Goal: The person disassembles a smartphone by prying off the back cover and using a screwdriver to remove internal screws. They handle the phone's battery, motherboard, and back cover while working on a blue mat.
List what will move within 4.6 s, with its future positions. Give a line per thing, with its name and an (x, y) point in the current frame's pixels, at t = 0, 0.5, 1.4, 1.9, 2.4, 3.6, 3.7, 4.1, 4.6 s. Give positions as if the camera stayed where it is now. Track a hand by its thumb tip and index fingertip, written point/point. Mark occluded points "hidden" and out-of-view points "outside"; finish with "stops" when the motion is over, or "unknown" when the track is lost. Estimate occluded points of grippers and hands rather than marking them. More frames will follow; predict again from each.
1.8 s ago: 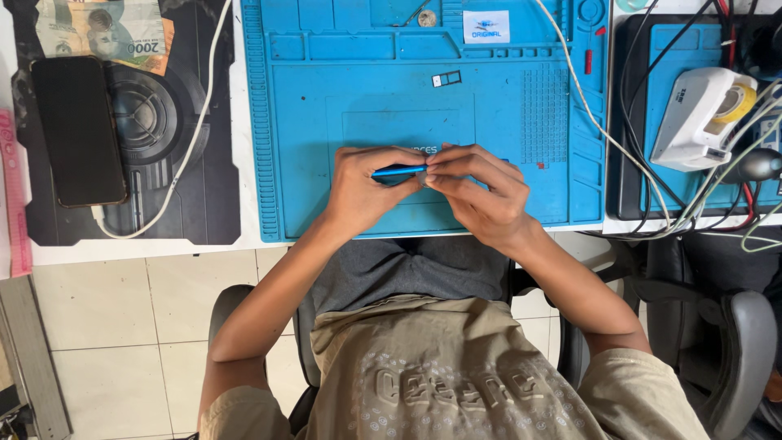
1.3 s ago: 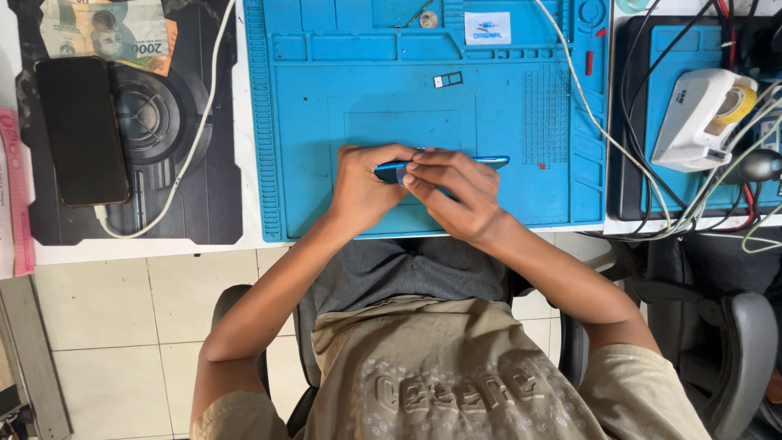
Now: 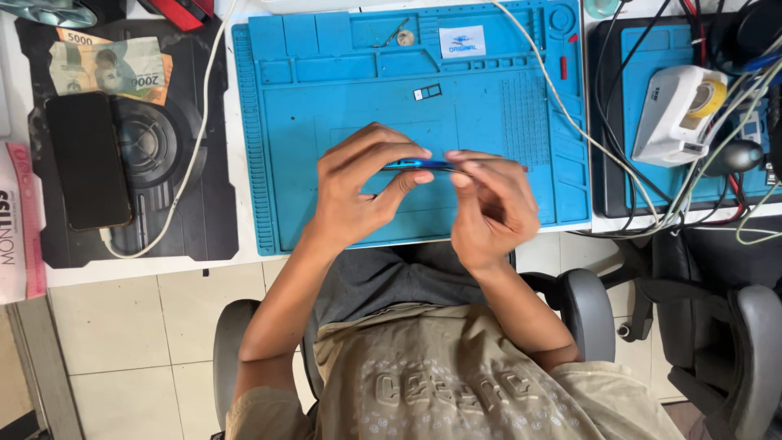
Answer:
smartphone body: (422, 167) (416, 170) (406, 147) (410, 159) (422, 157) (440, 153) (440, 152) stops
blue phone back cover: (418, 163) (413, 165) (399, 137) (411, 153) (427, 150) (454, 142) (452, 140) (453, 134) (449, 134)
small pry pick: (450, 170) (438, 171) (469, 191) (436, 159) (445, 155) hidden hidden hidden hidden
left hand: (433, 174)/(423, 153) (433, 174)/(425, 153) (419, 157)/(415, 133) (427, 169)/(418, 145) (441, 166)/(428, 142) (456, 157)/(454, 134) (453, 156)/(452, 132) (456, 151)/(449, 133) (457, 150)/(450, 131)
right hand: (457, 175)/(470, 168) (438, 169)/(451, 171) (452, 187)/(470, 188) (440, 162)/(453, 160) (452, 154)/(461, 154) (469, 148)/(471, 147) (467, 154)/(468, 147) (465, 144)/(471, 142) (466, 139)/(468, 133)

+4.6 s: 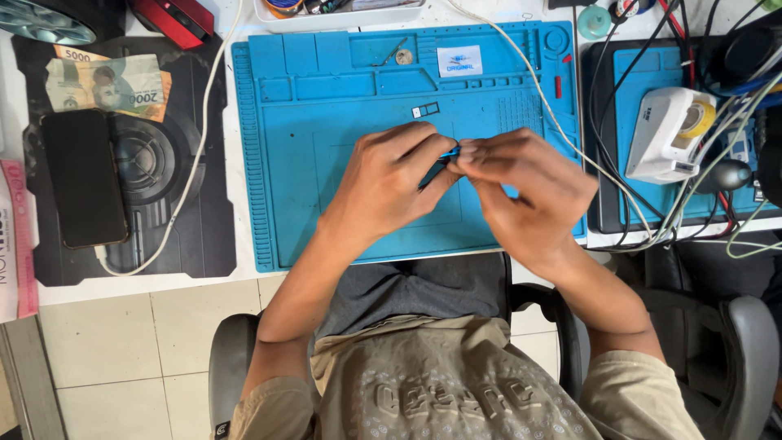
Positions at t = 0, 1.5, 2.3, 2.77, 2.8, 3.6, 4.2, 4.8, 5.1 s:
smartphone body: (437, 165) (418, 171) (433, 175) (429, 177) (429, 176) (404, 178) (402, 176) (422, 172) (418, 175)
blue phone back cover: (448, 153) (413, 155) (447, 164) (449, 164) (450, 164) (404, 175) (402, 171) (434, 165) (422, 172)
left hand: (456, 168)/(449, 150) (462, 161)/(425, 144) (475, 186)/(446, 160) (467, 188)/(447, 162) (467, 188)/(447, 161) (435, 177)/(441, 159) (437, 173)/(444, 160) (424, 187)/(424, 163) (418, 191)/(416, 171)
right hand: (465, 158)/(467, 153) (422, 163)/(431, 158) (465, 171)/(488, 174) (476, 165)/(486, 166) (477, 163)/(487, 165) (472, 165)/(480, 177) (471, 166)/(478, 169) (475, 172)/(479, 168) (464, 171)/(470, 170)

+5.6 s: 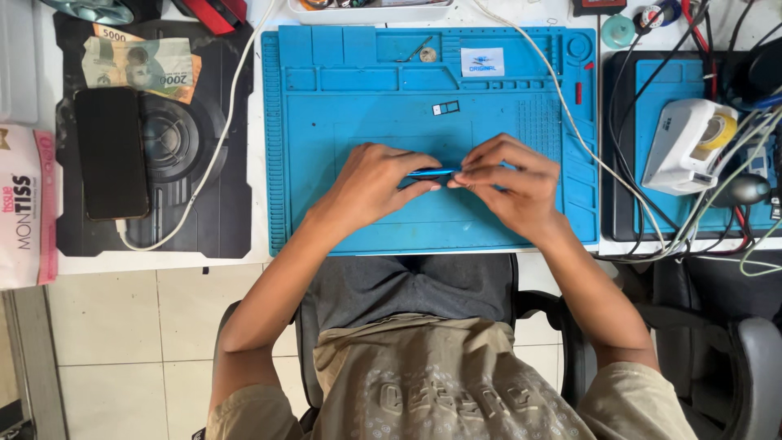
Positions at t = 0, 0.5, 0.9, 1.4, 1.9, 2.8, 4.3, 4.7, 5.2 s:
smartphone body: (430, 176) (434, 178) (427, 174) (430, 173) (439, 177) (423, 176) (416, 154) (424, 155) (428, 159)
blue phone back cover: (430, 172) (434, 173) (427, 170) (428, 168) (436, 173) (421, 172) (416, 150) (429, 142) (444, 147)
small pry pick: hidden hidden hidden hidden hidden hidden (477, 161) (460, 150) (468, 156)
left hand: (436, 189)/(434, 167) (417, 190)/(417, 171) (418, 192)/(419, 169) (414, 189)/(415, 168) (420, 186)/(420, 168) (424, 185)/(421, 167) (409, 156)/(409, 135) (434, 155)/(435, 127) (458, 163)/(452, 132)
right hand: (453, 182)/(461, 173) (470, 183)/(480, 176) (445, 180)/(452, 174) (441, 174)/(448, 162) (468, 175)/(466, 163) (443, 177)/(442, 170) (475, 165)/(497, 167) (462, 157)/(482, 159) (469, 155)/(481, 154)

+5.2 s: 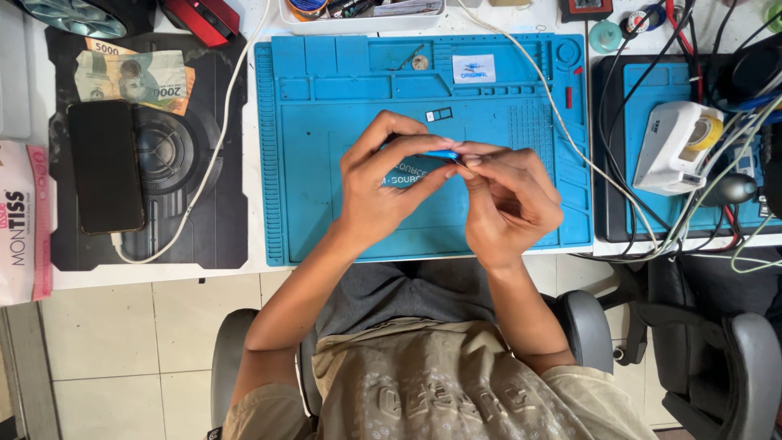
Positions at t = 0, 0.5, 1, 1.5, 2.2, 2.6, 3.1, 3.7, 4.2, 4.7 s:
smartphone body: (422, 166) (434, 164) (452, 161) (450, 150) (442, 144) (449, 146) (474, 168) (444, 173) (403, 130) (331, 112)
blue phone back cover: (436, 154) (451, 150) (462, 146) (454, 134) (448, 128) (450, 127) (478, 146) (464, 148) (445, 157) (467, 105)
left hand: (451, 169)/(444, 139) (467, 164)/(462, 138) (481, 155)/(468, 130) (485, 143)/(443, 95) (479, 141)/(396, 106) (487, 154)/(430, 101) (453, 183)/(453, 115) (413, 198)/(434, 136) (397, 192)/(384, 113) (347, 156)/(352, 103)
right hand: (462, 161)/(473, 160) (485, 159)/(483, 157) (503, 154)/(497, 151) (483, 142)/(473, 136) (459, 151)/(456, 143) (471, 148)/(459, 136) (532, 153)/(533, 143) (510, 144)/(508, 132) (503, 124)/(507, 116) (533, 95)/(536, 88)

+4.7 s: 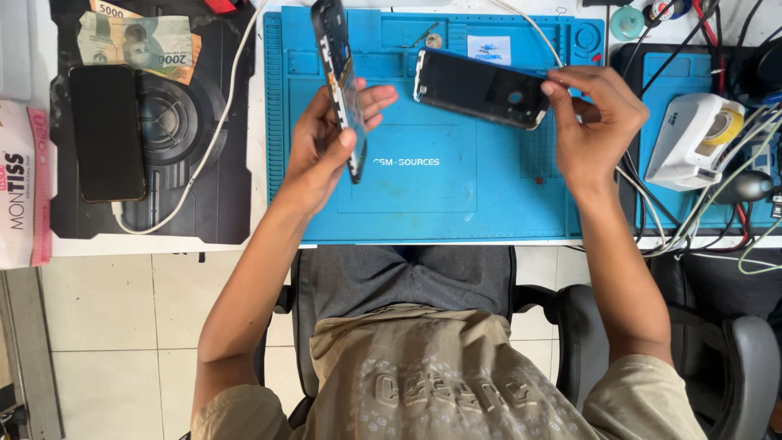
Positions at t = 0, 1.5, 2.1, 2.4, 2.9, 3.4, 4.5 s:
smartphone body: (341, 88) (391, 130) (378, 136) (384, 196) (372, 162) (420, 160) (358, 123)
blue phone back cover: (480, 89) (445, 142) (445, 142) (464, 133) (517, 112) (613, 75) (473, 171)
small pry pick: hidden (534, 102) hidden hidden hidden (527, 122) (527, 122)
left hand: (355, 135)/(362, 81) (352, 110)/(417, 107) (363, 114)/(375, 110) (398, 188)/(394, 170) (393, 176)/(375, 132) (428, 157)/(413, 121) (282, 79)/(368, 55)
right hand: (548, 81)/(552, 74) (523, 114)/(526, 100) (513, 133)/(522, 105) (517, 101)/(524, 91) (579, 126)/(584, 132) (684, 106)/(701, 104) (493, 100)/(499, 82)

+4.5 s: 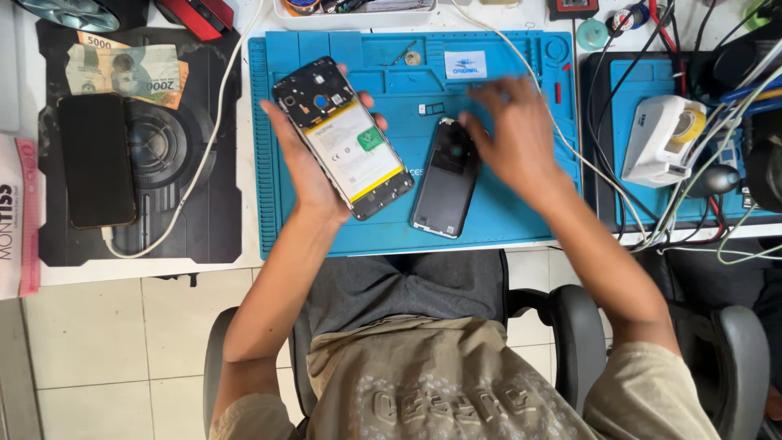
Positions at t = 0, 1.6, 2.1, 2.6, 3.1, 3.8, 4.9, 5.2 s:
smartphone body: (343, 139) (407, 165) (410, 154) (418, 150) (418, 156) (418, 166) stops
small cleaning brush: hidden hidden (471, 129) (474, 87) (465, 105) (468, 114) (470, 71) (453, 120)
left hand: (267, 102)/(349, 76) (364, 126)/(437, 130) (366, 115)/(436, 110) (378, 107)/(445, 106) (377, 113)/(445, 117) (374, 123)/(442, 122) stops

